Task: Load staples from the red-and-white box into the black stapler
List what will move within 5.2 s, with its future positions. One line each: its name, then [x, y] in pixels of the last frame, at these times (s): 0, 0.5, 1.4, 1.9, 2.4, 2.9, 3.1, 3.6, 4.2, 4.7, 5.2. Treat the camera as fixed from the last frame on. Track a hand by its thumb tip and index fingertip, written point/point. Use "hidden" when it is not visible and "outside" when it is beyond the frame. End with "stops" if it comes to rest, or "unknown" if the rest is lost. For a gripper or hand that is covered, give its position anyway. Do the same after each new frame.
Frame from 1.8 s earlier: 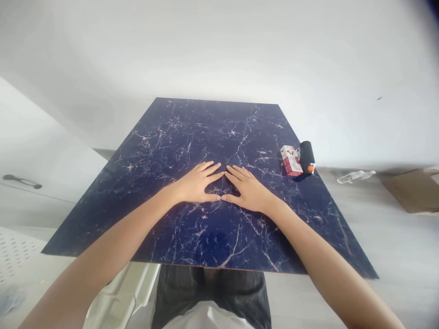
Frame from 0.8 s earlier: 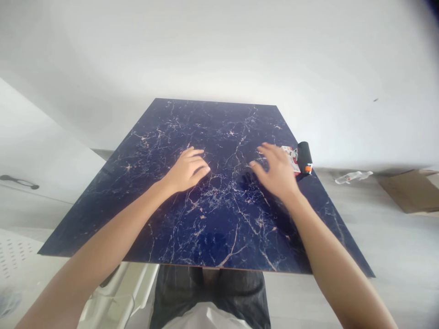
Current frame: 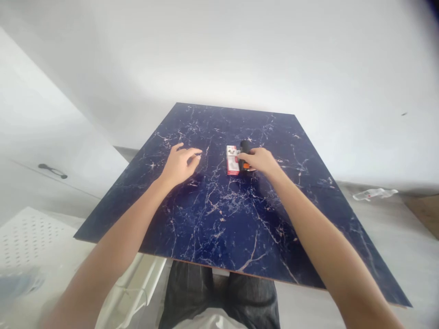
black stapler: [246, 154] [173, 158] [179, 153] [177, 151] [173, 149] [169, 149] [169, 149] [169, 149] [176, 146] [179, 144] [180, 147]
small white printed box: [232, 152] [171, 151] hidden hidden hidden [172, 148] [172, 148] [172, 148] hidden hidden [170, 143]
red-and-white staple box: [233, 164] [160, 164] hidden hidden hidden [162, 165] [162, 159] [202, 159] [196, 156] stops
red-and-white staple box: [233, 171] [159, 170] hidden hidden hidden [161, 165] stops
silver strip of staples: hidden hidden hidden [203, 146] [185, 162] stops
left hand: [199, 157]/[203, 154] [170, 156]/[178, 147] [178, 160]/[184, 150] [180, 159]/[184, 150] [179, 157]/[183, 150] [170, 152]/[172, 145] [166, 167]/[169, 161] [204, 164]/[204, 157] [197, 161]/[200, 149] [184, 148]/[183, 136] [184, 152]/[182, 139]
right hand: [238, 156]/[244, 162] [180, 143]/[186, 157] [204, 152]/[194, 151] [207, 141]/[206, 141] [199, 150]/[196, 138] [200, 155]/[198, 142] [205, 160]/[199, 152] [210, 171]/[202, 169] [238, 190]/[228, 187] [238, 195]/[228, 192] [238, 195]/[228, 192]

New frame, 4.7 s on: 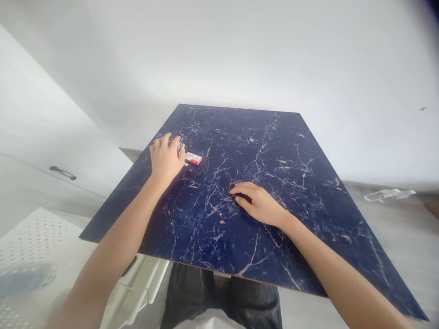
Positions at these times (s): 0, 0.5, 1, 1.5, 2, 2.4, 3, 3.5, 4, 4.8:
black stapler: [178, 147] [180, 150] [177, 152] [177, 152] [177, 152] [177, 152] [179, 151] [223, 188] [221, 186] [230, 184]
small white printed box: hidden [170, 146] [170, 149] [170, 149] [170, 149] [170, 149] [175, 146] [223, 175] [224, 174] [228, 170]
red-and-white staple box: [193, 159] [193, 159] [193, 159] [193, 159] [193, 159] [193, 159] [194, 158] [233, 205] [232, 204] hidden
silver strip of staples: [185, 164] [185, 164] [185, 164] [185, 164] [185, 164] [185, 164] [186, 163] [221, 206] [223, 210] hidden
left hand: [184, 151]/[183, 138] [184, 154]/[182, 141] [238, 216]/[244, 188] [233, 210]/[236, 183] [230, 209]/[237, 186] [225, 187]/[231, 180] [182, 162]/[181, 148] [219, 201]/[229, 178] [213, 196]/[221, 185] [216, 186]/[221, 176]
right hand: [238, 198]/[228, 194] [238, 198]/[228, 194] [236, 219]/[239, 172] [233, 206]/[237, 182] [233, 204]/[236, 183] [232, 204]/[234, 182] [232, 205]/[233, 185] [251, 180]/[255, 163] [234, 210]/[231, 208] [230, 212]/[234, 212]

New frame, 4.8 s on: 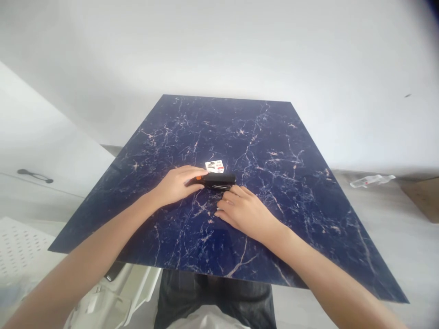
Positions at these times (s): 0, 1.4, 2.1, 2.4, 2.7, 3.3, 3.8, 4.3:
silver strip of staples: hidden [244, 183] [245, 177] [242, 182] [274, 169] [247, 177] [245, 185] [222, 202]
left hand: [202, 184]/[207, 173] [200, 181]/[201, 175] [200, 182]/[201, 174] [200, 182]/[201, 174] [200, 182]/[200, 174] [199, 183]/[201, 175] [207, 187]/[212, 182] [220, 204]/[222, 202]
right hand: [217, 211]/[222, 211] [245, 186]/[238, 184] [252, 177]/[242, 177] [242, 185]/[240, 183] [274, 172]/[267, 163] [250, 176]/[244, 176] [243, 187]/[241, 183] [225, 204]/[223, 206]

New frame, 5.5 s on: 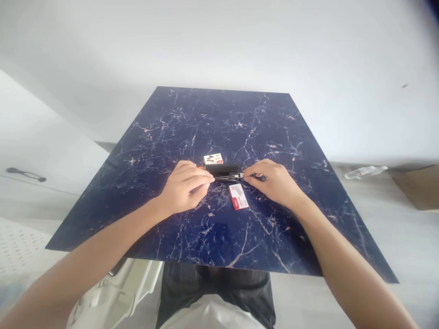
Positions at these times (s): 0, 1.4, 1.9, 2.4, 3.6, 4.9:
red-and-white staple box: [238, 196] [238, 198] [239, 195] [239, 193] [197, 182] [205, 189]
red-and-white staple box: hidden hidden hidden [186, 173] [185, 182] [205, 183]
left hand: [207, 182]/[214, 183] [201, 179]/[205, 169] [202, 178]/[199, 170] [188, 183]/[202, 168] [184, 195]/[200, 170] [206, 198]/[201, 186]
right hand: [249, 176]/[244, 178] [236, 196]/[240, 203] [234, 203]/[235, 190] [236, 203]/[235, 191] [223, 170]/[224, 171] [221, 194]/[226, 188]

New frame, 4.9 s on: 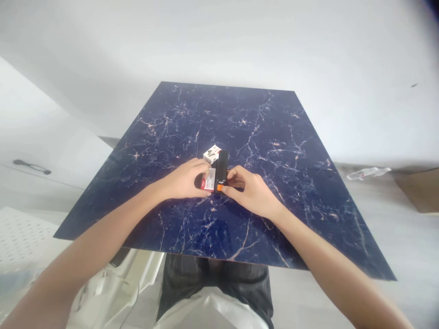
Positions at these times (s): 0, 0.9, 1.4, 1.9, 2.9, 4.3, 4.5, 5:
black stapler: [222, 172] [222, 172] [222, 171] [221, 171] [236, 164] [324, 145] stops
small white printed box: [212, 154] [212, 154] [212, 155] [210, 161] [223, 157] [304, 140] [300, 142] [300, 142]
red-and-white staple box: [208, 184] [208, 185] [207, 186] [207, 186] [223, 179] [305, 158] [306, 162] [306, 162]
red-and-white staple box: [209, 178] [208, 180] [208, 180] [208, 181] [223, 173] [306, 152] stops
left hand: [209, 193]/[204, 181] [209, 196]/[207, 182] [205, 164]/[212, 161] [208, 181]/[216, 164] [223, 188]/[232, 151] [310, 169]/[308, 132] [310, 157]/[312, 133] [242, 164]/[247, 146]
right hand: [224, 189]/[229, 183] [224, 189]/[229, 184] [224, 189]/[229, 185] [224, 188]/[229, 185] [234, 181]/[240, 153] [317, 147]/[327, 139] [332, 139]/[341, 130] [244, 168]/[246, 143]

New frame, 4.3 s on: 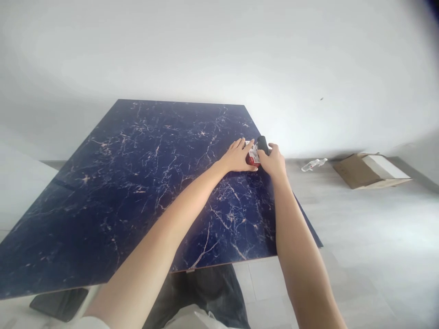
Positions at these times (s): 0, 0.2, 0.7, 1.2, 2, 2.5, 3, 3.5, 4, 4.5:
left hand: [258, 170]/[252, 140] [254, 160]/[253, 141] [197, 174]/[201, 157] [191, 188]/[194, 166] [192, 188]/[194, 171] [192, 188]/[194, 171] [192, 188]/[194, 170] [192, 188]/[194, 170] [169, 165]/[168, 175] [166, 166]/[156, 178]
right hand: [259, 151]/[267, 144] [265, 145]/[271, 136] [198, 178]/[198, 155] [187, 204]/[188, 166] [190, 193]/[187, 171] [190, 192]/[188, 171] [190, 192]/[189, 172] [190, 192]/[188, 172] [216, 161]/[217, 148] [257, 154]/[260, 158]

